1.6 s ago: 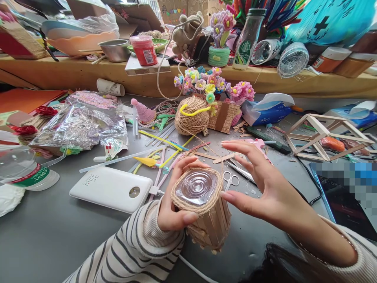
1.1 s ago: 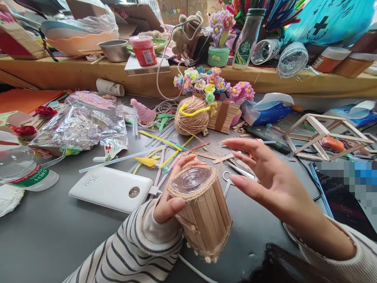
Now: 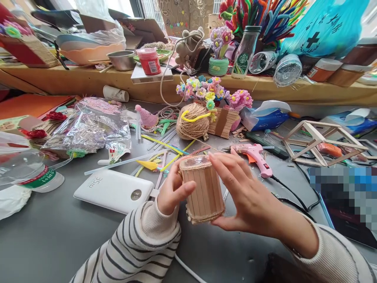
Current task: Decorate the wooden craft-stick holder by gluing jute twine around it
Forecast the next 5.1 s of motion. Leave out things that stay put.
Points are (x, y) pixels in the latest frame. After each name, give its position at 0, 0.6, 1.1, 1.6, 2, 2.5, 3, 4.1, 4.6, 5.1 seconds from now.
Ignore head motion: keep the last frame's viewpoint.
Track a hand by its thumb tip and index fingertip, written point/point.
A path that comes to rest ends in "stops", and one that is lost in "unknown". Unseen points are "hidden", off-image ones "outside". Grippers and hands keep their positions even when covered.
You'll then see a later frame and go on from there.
wooden craft-stick holder: (201, 189) (199, 185) (198, 183) (200, 188) (201, 191) (201, 192) (201, 193) (197, 181) (202, 181) (200, 183)
strand of jute twine: (203, 145) (218, 164) (221, 164) (224, 164) (224, 167) (223, 170) (223, 171) (221, 164) (224, 183) (219, 191)
left hand: (193, 182)/(194, 158) (194, 185)/(188, 155) (191, 182)/(189, 153) (195, 188)/(193, 156) (195, 194)/(197, 153) (190, 202)/(195, 156) (191, 210)/(198, 156) (195, 186)/(188, 153) (208, 199)/(191, 155) (213, 207)/(190, 156)
right hand: (210, 214)/(207, 158) (225, 168)/(221, 167) (225, 170)/(228, 175) (229, 164)/(230, 170) (226, 166)/(227, 172) (225, 169)/(226, 174) (224, 170)/(224, 174) (224, 168)/(222, 159) (219, 192)/(215, 167) (214, 194)/(209, 171)

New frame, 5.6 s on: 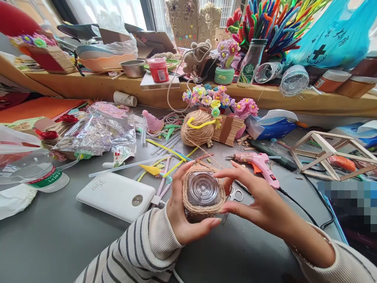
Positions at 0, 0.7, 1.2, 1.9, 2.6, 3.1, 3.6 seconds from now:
wooden craft-stick holder: (203, 194) (200, 195) (198, 193) (196, 196) (195, 206) hidden hidden
ball of jute twine: (197, 128) (197, 128) (197, 128) (197, 128) (197, 128) (191, 124) (195, 123)
strand of jute twine: (223, 205) (218, 209) (215, 208) (213, 202) (234, 213) stops
left hand: (217, 220)/(190, 163) (212, 221)/(192, 164) (208, 212)/(192, 163) (198, 201)/(186, 159) (176, 210)/(184, 160) unknown
right hand: (216, 207)/(213, 178) (214, 210)/(212, 186) (211, 209)/(213, 181) (219, 202)/(220, 182) (224, 167)/(215, 160) (186, 145)/(199, 119) (222, 148)/(203, 133)

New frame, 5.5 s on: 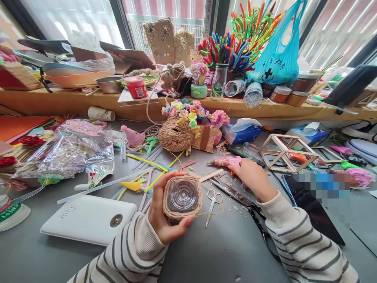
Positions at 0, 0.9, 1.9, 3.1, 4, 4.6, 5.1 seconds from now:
pink hot glue gun: (231, 162) (238, 153) (227, 168) (228, 170) (229, 169) (231, 168) (232, 168)
left hand: (191, 214)/(178, 173) (173, 191)/(170, 168) (177, 186)/(172, 168) stops
right hand: (228, 162)/(235, 171) (235, 157)/(239, 164) (222, 179)/(234, 182) (223, 180)/(233, 178) (226, 178)/(234, 178) (228, 178)/(235, 168) (229, 177)/(235, 163)

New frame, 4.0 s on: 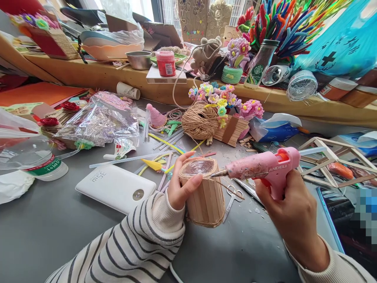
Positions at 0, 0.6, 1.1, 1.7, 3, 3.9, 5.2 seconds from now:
right hand: (258, 176)/(267, 178) (260, 176)/(269, 168) (261, 176)/(270, 162) (263, 176)/(269, 166) (262, 175)/(268, 168) (263, 172)/(266, 171) (262, 172)/(267, 163)

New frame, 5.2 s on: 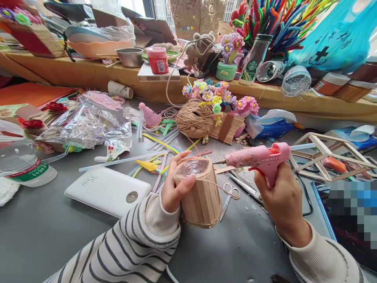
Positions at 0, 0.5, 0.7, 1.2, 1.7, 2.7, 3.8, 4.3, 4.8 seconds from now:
wooden craft-stick holder: (198, 192) (198, 192) (197, 192) (199, 193) (199, 194) (200, 207) (199, 224) stops
strand of jute twine: (219, 187) (219, 187) (219, 187) (219, 187) (222, 189) (222, 176) (223, 185) stops
pink hot glue gun: (263, 159) (263, 156) (265, 152) (260, 154) (252, 155) stops
left hand: (196, 173)/(189, 154) (195, 175)/(189, 154) (191, 171)/(187, 153) (184, 164)/(188, 154) (187, 168)/(189, 155) (186, 177)/(196, 158) (178, 182)/(203, 163) (174, 184)/(204, 163) (175, 187)/(206, 164)
right hand: (257, 169)/(263, 160) (256, 166)/(262, 164) (253, 162)/(268, 169) (251, 160)/(262, 166) (222, 195)/(223, 189) (229, 174)/(232, 180) (231, 184)/(233, 188) (229, 187)/(233, 193) (228, 187)/(231, 193)

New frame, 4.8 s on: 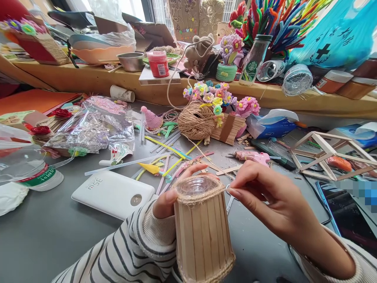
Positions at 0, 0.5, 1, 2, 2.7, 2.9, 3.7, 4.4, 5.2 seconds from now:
strand of jute twine: (224, 189) (224, 189) (223, 175) (213, 184) stops
left hand: (178, 190)/(208, 166) (180, 191)/(208, 168) (180, 177)/(205, 164) (188, 175)/(211, 171) (186, 177)/(211, 171) (184, 177)/(211, 171) stops
right hand: (231, 189)/(234, 195) (229, 189)/(232, 195) (229, 174)/(231, 177) (235, 193)/(214, 190) (236, 194)/(216, 191) (235, 194)/(214, 193) (235, 190)/(215, 189) stops

